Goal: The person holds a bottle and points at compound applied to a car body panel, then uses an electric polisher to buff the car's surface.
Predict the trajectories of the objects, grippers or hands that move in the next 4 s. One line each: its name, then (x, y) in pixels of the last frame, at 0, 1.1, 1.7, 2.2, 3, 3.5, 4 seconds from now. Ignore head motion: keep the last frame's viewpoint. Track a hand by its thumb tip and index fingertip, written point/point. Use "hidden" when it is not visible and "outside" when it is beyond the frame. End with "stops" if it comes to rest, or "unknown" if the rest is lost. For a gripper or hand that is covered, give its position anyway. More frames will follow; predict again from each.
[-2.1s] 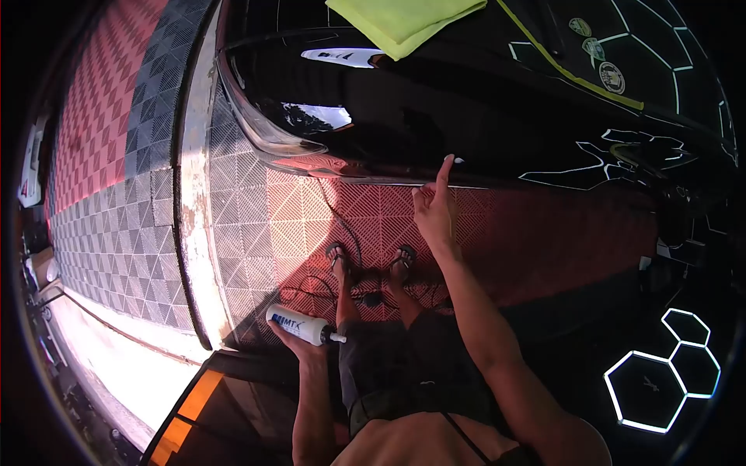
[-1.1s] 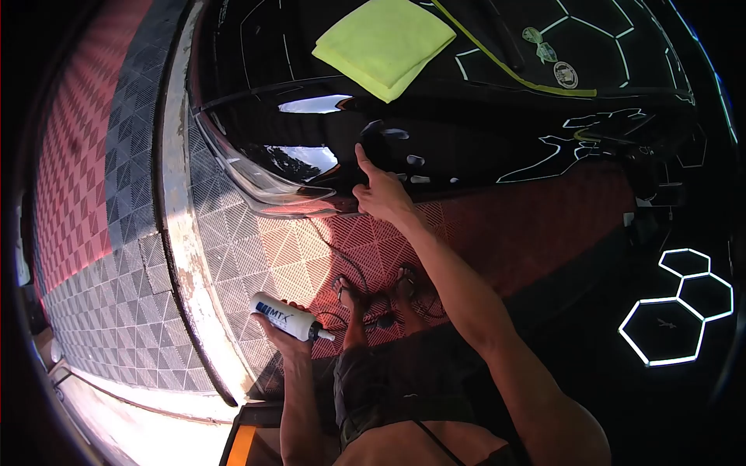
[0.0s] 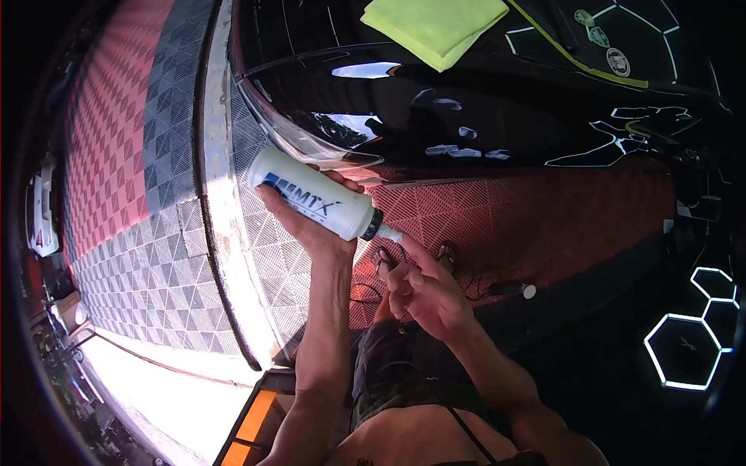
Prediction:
white MTX compound bottle: (317, 197) (327, 250) (301, 196) (310, 198) (334, 278) (391, 299) (485, 316)
left hand: (257, 195)/(316, 172) (293, 243)/(332, 233) (237, 205)/(294, 165) (258, 199)/(309, 174) (305, 268)/(333, 263) (386, 282)/(403, 284) (502, 309)/(498, 326)
right hand: (416, 273)/(396, 235) (478, 133)/(498, 97) (426, 262)/(398, 229) (446, 264)/(417, 227) (410, 129)/(421, 83) (462, 246)/(464, 197) (513, 322)/(530, 304)

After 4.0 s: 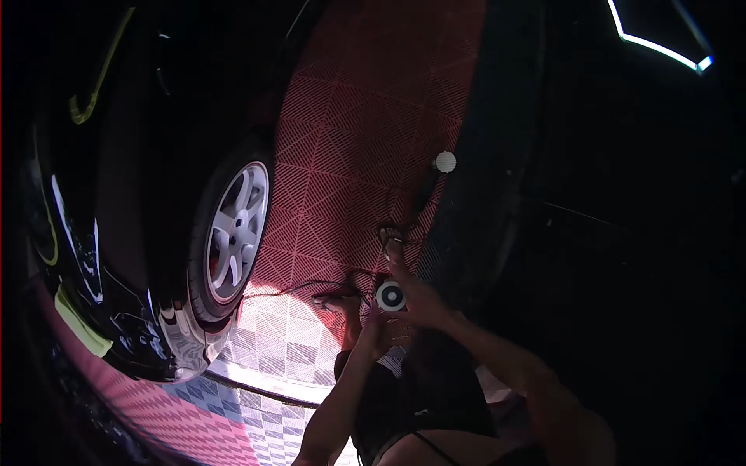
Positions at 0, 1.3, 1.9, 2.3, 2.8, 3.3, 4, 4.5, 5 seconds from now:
white MTX compound bottle: (390, 297) (487, 196) stops
gray and black electric polisher: (430, 183) (459, 180) (319, 325) (197, 430) (215, 444) (233, 397) (179, 312) (196, 361) (152, 335)
left hand: (374, 301)/(401, 307) (446, 183)/(471, 191) (285, 349)/(335, 337) (208, 452)/(194, 411) (215, 456)/(203, 428) (224, 423)/(220, 388) (170, 353)/(174, 321) (197, 389)/(190, 363) (149, 363)/(152, 337)
right hand: (390, 311)/(390, 264) (481, 189)/(468, 184) (320, 286)/(309, 294) (321, 420)/(328, 421) (299, 416)/(280, 396) (314, 439)/(271, 401) (217, 356)/(228, 313) (234, 382)/(220, 350) (175, 375)/(194, 349)

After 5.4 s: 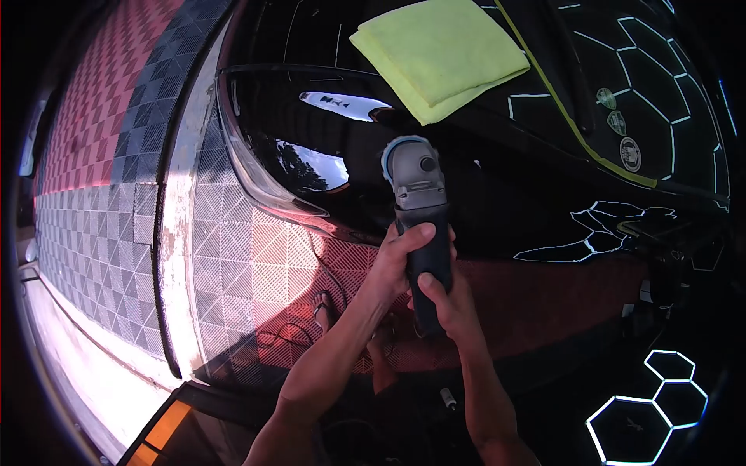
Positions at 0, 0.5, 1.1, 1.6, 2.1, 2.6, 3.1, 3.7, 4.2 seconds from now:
gray and black electric polisher: (421, 221) (437, 239) (436, 223) (418, 213) (415, 227) (410, 243) (398, 277) (402, 292) (420, 282)
folded yellow-green microfiber cloth: (439, 57) (450, 48) (435, 28) stops
left hand: (430, 227)/(443, 221) (476, 89)/(462, 58) (447, 270)/(423, 265) (427, 218)/(435, 211) (415, 221)/(435, 214) (407, 245)/(432, 234) (393, 305)/(419, 281) (406, 329)/(431, 296) (415, 313)/(439, 289)
right hand: (425, 273)/(423, 263) (423, 297)/(422, 286) (433, 284)/(430, 267) (419, 271)/(427, 238) (415, 281)/(416, 258) (404, 298)/(412, 280) (396, 339)/(417, 305) (406, 352)/(425, 319) (419, 342)/(433, 311)

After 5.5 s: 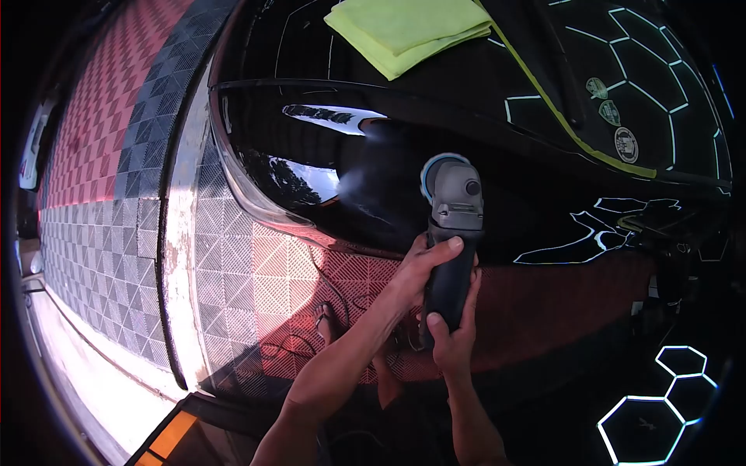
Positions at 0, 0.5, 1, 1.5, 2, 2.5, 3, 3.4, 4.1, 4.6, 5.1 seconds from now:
gray and black electric polisher: (453, 236) (435, 227) (495, 284) (471, 306) (418, 301) (486, 309) (397, 301) (405, 297) (434, 287) (397, 273) (428, 271)
left hand: (456, 239)/(469, 238) (430, 229)/(454, 223) (500, 301)/(495, 292) (471, 334)/(477, 315) (411, 324)/(440, 293) (493, 339)/(494, 317) (389, 334)/(422, 299) (398, 332)/(434, 297) (429, 309)/(452, 292) (378, 297)/(414, 272) (431, 291)/(455, 269)
right hand: (430, 315)/(470, 273) (433, 310)/(470, 257) (456, 358)/(493, 321) (446, 377)/(477, 341) (427, 395)/(422, 380) (465, 377)/(494, 334) (403, 368)/(438, 315) (407, 362)/(441, 315) (424, 347)/(422, 328) (372, 339)/(381, 312) (409, 332)/(406, 311)

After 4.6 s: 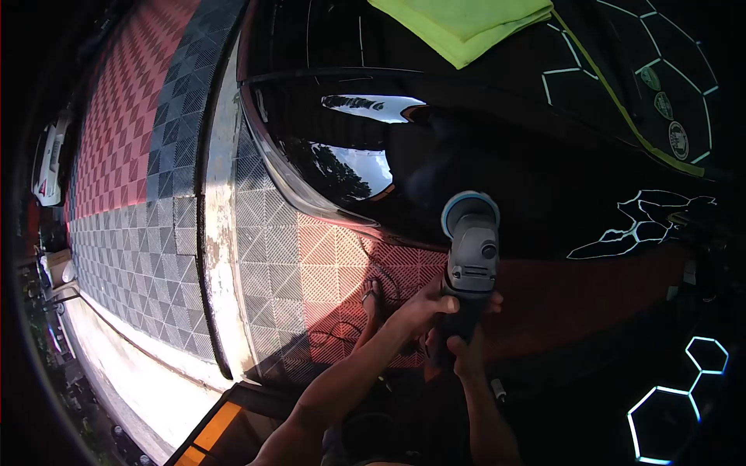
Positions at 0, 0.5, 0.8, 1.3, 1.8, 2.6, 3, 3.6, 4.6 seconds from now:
gray and black electric polisher: (469, 273) (499, 270) (538, 258) (456, 211) (451, 203) (477, 223) (525, 248) (492, 270) (538, 263)
left hand: (458, 305)/(486, 272) (511, 297)/(526, 268) (545, 285)/(545, 274) (457, 230)/(483, 214) (449, 222)/(485, 202) (485, 242)/(506, 229) (533, 265)/(539, 262) (501, 298)/(518, 279) (555, 280)/(556, 267)
right hand: (442, 339)/(446, 308) (480, 332)/(470, 306) (531, 319)/(499, 295) (452, 280)/(449, 269) (456, 267)/(454, 261) (483, 289)/(469, 282) (521, 306)/(491, 293) (472, 330)/(478, 308) (532, 320)/(516, 303)

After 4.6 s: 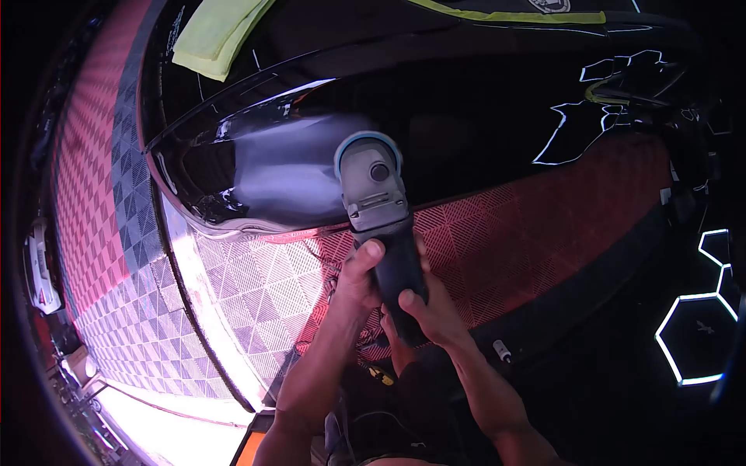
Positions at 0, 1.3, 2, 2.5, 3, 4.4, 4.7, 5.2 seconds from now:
gray and black electric polisher: (382, 226) (295, 275) (444, 237) (316, 211) (294, 251) (302, 283) (391, 269) (438, 232)
left hand: (374, 245)/(416, 222) (278, 314)/(319, 270) (444, 269)/(464, 242) (295, 223)/(346, 204) (267, 283)/(310, 250) (282, 327)/(325, 278) (387, 327)/(404, 278) (440, 266)/(462, 244)
right hand: (398, 294)/(399, 275) (330, 341)/(340, 296) (450, 312)/(428, 283) (332, 280)/(336, 270) (315, 320)/(326, 296) (330, 342)/(342, 300) (390, 334)/(400, 285) (445, 309)/(422, 297)

